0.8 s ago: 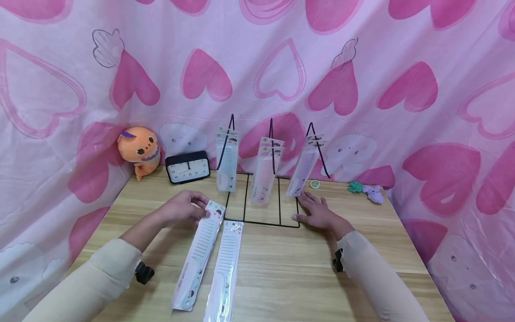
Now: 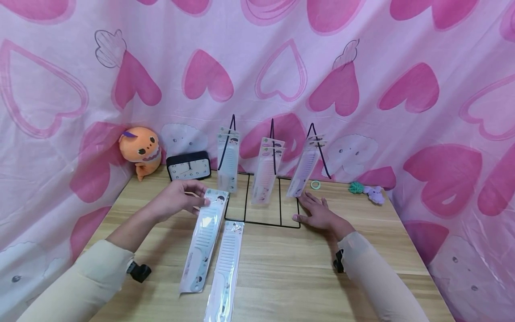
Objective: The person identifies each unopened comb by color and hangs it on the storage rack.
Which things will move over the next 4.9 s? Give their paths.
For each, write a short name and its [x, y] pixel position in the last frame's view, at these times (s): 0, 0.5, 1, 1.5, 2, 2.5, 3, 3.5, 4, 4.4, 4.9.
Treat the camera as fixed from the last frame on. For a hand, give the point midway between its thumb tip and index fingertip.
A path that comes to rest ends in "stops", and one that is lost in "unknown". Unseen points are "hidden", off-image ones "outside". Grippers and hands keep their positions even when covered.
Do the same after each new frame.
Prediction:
packaged light blue comb: [204, 240] [208, 228] [211, 218] [213, 212] [214, 212] [217, 205] [221, 191] [223, 183] [224, 179] [225, 177] [226, 172]
left hand: [207, 200] [208, 193] [207, 182] [208, 178] [210, 177] [213, 171] [216, 160] [217, 151] [218, 146] stops

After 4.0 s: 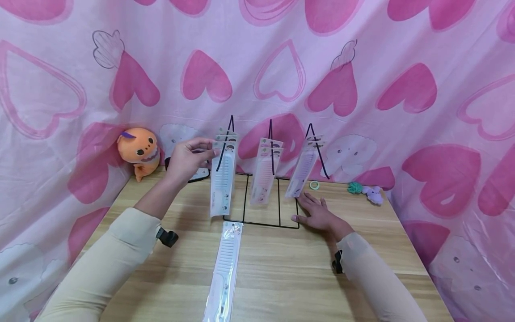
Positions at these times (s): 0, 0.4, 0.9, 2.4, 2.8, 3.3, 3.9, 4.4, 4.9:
left hand: [216, 147] [217, 147] [216, 147] [204, 196] [209, 211] [221, 223] [224, 230] stops

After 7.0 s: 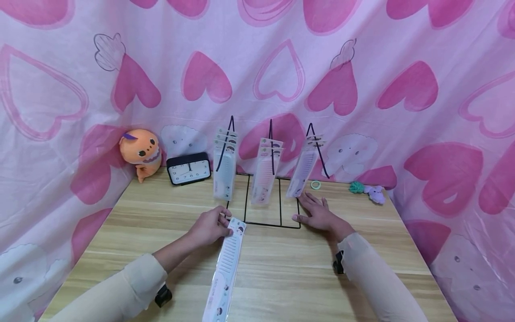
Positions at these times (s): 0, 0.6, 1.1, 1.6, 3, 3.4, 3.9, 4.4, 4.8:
packaged light blue comb: [225, 270] [224, 265] [223, 254] [223, 228] [214, 212] [216, 212] [216, 211] [219, 207] [222, 193]
left hand: [231, 226] [231, 223] [229, 212] [222, 198] [206, 177] [209, 178] [209, 176] [212, 171] [214, 164]

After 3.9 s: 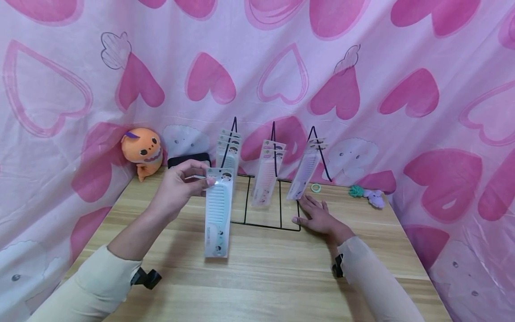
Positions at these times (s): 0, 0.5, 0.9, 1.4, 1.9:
packaged light blue comb: [219, 212] [221, 207] [224, 194] [226, 184] [224, 177]
left hand: [212, 177] [215, 171] [217, 164] [218, 157] [213, 155]

